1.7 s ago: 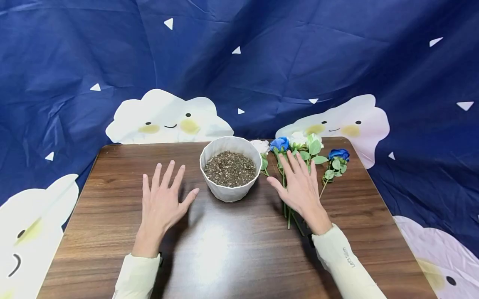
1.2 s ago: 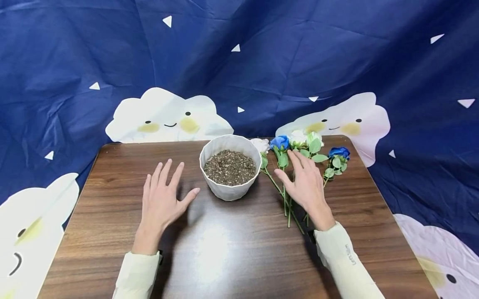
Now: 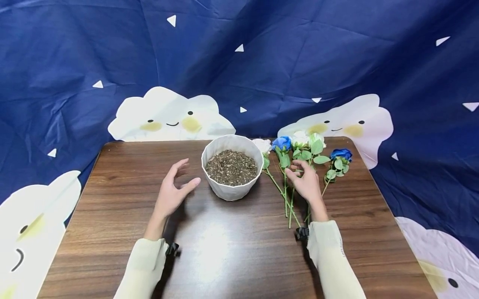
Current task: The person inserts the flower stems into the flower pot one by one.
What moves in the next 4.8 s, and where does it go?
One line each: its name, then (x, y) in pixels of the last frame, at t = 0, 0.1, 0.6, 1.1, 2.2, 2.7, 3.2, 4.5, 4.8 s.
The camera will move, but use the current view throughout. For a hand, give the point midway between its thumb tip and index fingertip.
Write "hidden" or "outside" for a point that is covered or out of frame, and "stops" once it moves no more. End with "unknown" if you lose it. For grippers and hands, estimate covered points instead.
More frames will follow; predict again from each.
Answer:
bright blue rose: (285, 163) (285, 163) (285, 163) (284, 164) (290, 154) (297, 147) (298, 139) (295, 117) (293, 115)
left hand: (199, 169) (200, 169) (207, 168) (209, 166) stops
right hand: (295, 164) (294, 165) (292, 170) (290, 173) (293, 165) (296, 159) (298, 151) (294, 133) (290, 130)

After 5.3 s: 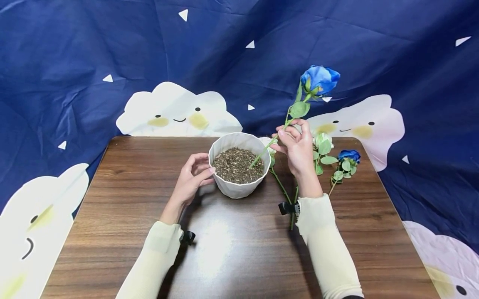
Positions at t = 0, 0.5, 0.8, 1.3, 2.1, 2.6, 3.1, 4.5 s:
bright blue rose: (296, 110) (282, 109) (272, 109) (263, 111) (249, 115) (242, 118) (244, 122) (240, 119)
right hand: (290, 127) (275, 124) (271, 125) (262, 125) (251, 131) (246, 135) (248, 135) (278, 136)

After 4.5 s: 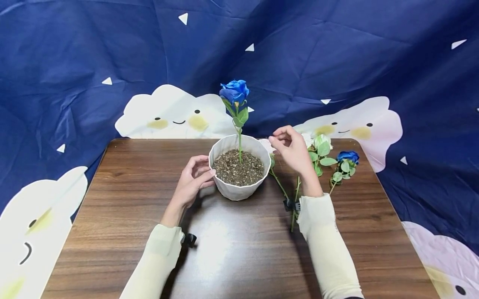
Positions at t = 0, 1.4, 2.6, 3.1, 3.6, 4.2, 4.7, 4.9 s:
pale pink rose: (275, 175) (275, 175) (282, 166) (292, 153) (304, 145) (311, 137) (312, 131) (311, 128)
right hand: (277, 138) (286, 167) (286, 168) (295, 156) (302, 152) (309, 144) (311, 137) (309, 135)

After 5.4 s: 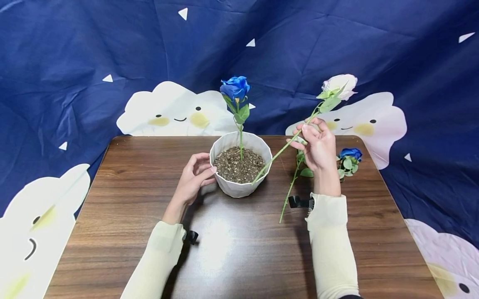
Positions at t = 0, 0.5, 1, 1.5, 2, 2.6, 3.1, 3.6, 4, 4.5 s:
pale pink rose: (311, 118) (318, 111) (301, 106) (288, 105) (280, 105) (271, 105) (264, 108) (255, 110) (252, 111) (244, 114)
right hand: (312, 125) (310, 120) (293, 118) (283, 117) (275, 119) (266, 123) (261, 125) (253, 129) (252, 131) (249, 129)

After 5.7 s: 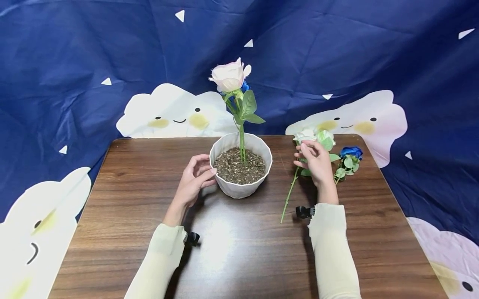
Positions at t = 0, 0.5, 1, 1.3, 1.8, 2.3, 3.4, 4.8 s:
white rose: (299, 165) (299, 165) (299, 165) (299, 164) (298, 160) (302, 150) (312, 130) (300, 105)
right hand: (306, 143) (308, 156) (304, 163) (301, 167) (303, 164) (305, 154) (317, 134) (298, 116)

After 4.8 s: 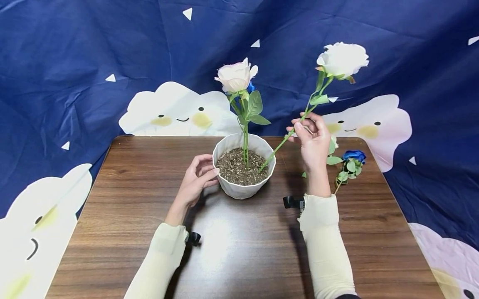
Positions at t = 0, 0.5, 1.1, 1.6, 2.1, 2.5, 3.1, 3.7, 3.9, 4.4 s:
white rose: (311, 107) (296, 108) (285, 107) (276, 109) (269, 116) (266, 116) (264, 117) (261, 111) stops
right hand: (303, 118) (289, 121) (279, 122) (273, 125) (269, 129) (265, 129) (265, 130) (267, 129) (276, 128) (304, 133)

